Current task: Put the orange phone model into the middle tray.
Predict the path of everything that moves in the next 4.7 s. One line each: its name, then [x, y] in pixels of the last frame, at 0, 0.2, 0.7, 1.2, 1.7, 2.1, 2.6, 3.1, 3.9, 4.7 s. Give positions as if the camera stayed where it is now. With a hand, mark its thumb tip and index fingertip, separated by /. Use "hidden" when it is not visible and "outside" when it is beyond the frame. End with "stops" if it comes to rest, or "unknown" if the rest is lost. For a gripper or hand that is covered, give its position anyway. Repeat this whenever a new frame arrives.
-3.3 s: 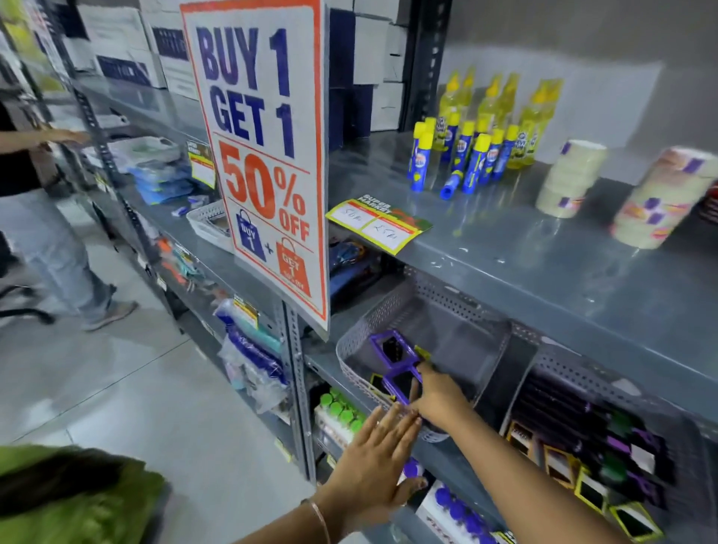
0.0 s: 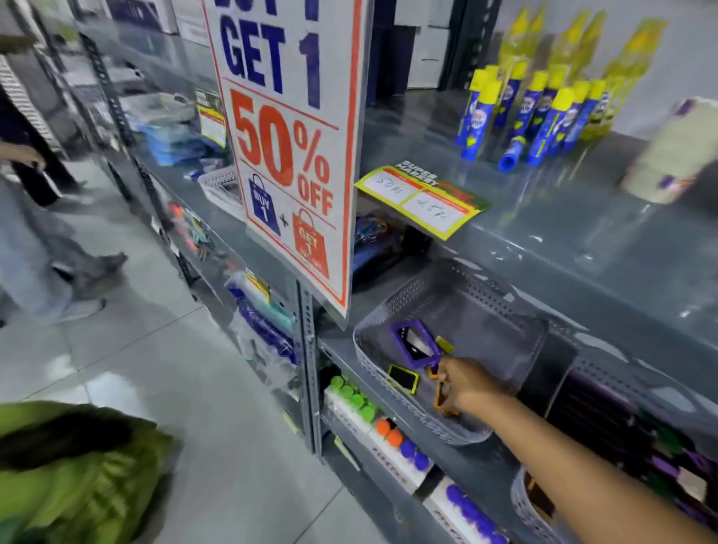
orange phone model: [445, 398] [445, 398] [445, 398] [445, 398] [445, 398] [445, 398] [445, 398] [445, 391] [604, 484] [584, 526]

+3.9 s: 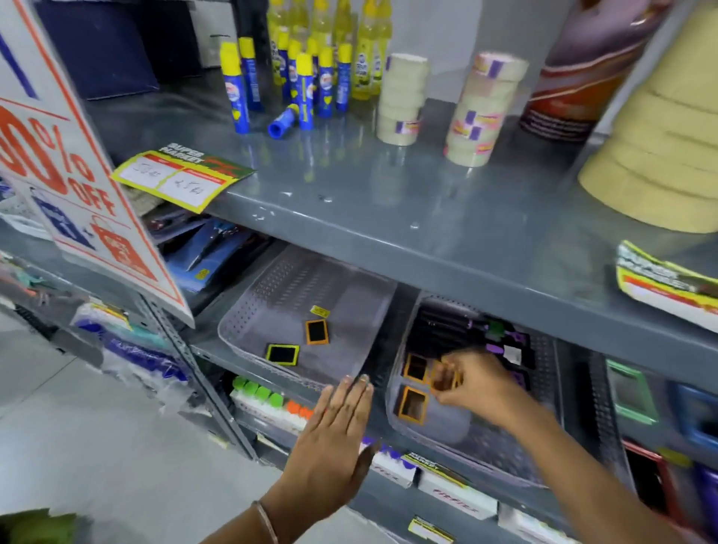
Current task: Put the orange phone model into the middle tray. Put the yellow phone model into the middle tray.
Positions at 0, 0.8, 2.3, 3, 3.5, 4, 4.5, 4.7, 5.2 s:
orange phone model: [444, 378] [443, 415] stops
orange phone model: [317, 331] [317, 331] [480, 388] [474, 426] stops
yellow phone model: [282, 354] [282, 354] [282, 354] [282, 354] [282, 354] [281, 353] [425, 346] [501, 408] [503, 440]
left hand: [377, 443]/[366, 389] [411, 476]/[407, 418] [416, 463]/[417, 409] [429, 476]/[430, 420] [358, 437]/[343, 384] [338, 441]/[324, 389] [402, 461]/[393, 402] [450, 516]/[443, 446] [450, 518]/[449, 447]
right hand: [443, 398]/[443, 393] [450, 432]/[443, 423] [466, 415]/[464, 397] [487, 447]/[475, 441] [355, 359]/[355, 345] [289, 364]/[285, 354] [423, 370]/[434, 356] [497, 418]/[515, 425] [518, 446]/[515, 436]

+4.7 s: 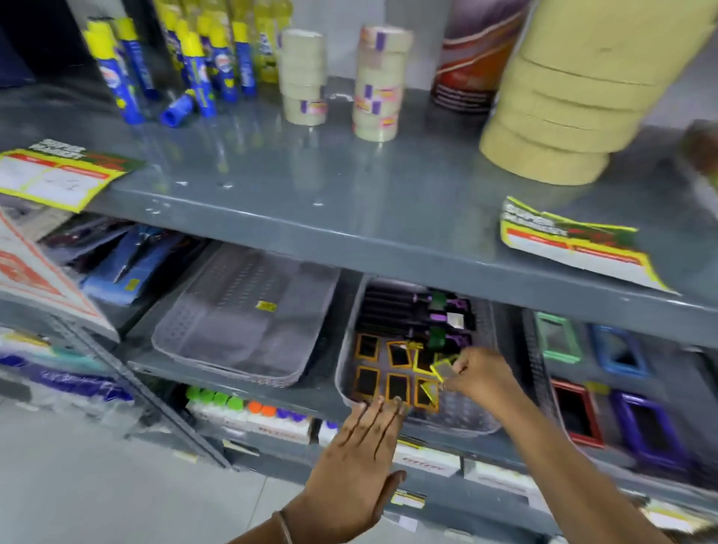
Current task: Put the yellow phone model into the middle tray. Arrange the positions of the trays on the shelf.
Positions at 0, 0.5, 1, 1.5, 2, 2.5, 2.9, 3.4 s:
yellow phone model: [445, 370] [452, 399] stops
grey plastic tray with hairbrushes: [417, 354] [417, 354] [417, 354] [417, 354] [417, 354] [417, 354] [422, 349] [434, 351]
left hand: [403, 477]/[393, 414] [405, 478]/[398, 414] [402, 478]/[395, 416] [398, 478]/[394, 416] [401, 479]/[398, 416] [348, 379]/[327, 349] [341, 370]/[340, 341] [447, 380]/[451, 332]
right hand: [442, 380]/[458, 383] [463, 402]/[461, 393] [448, 372]/[457, 358] [449, 380]/[449, 371] [454, 382]/[450, 374] [490, 381]/[518, 362] [491, 405]/[498, 376] [572, 400]/[582, 372]

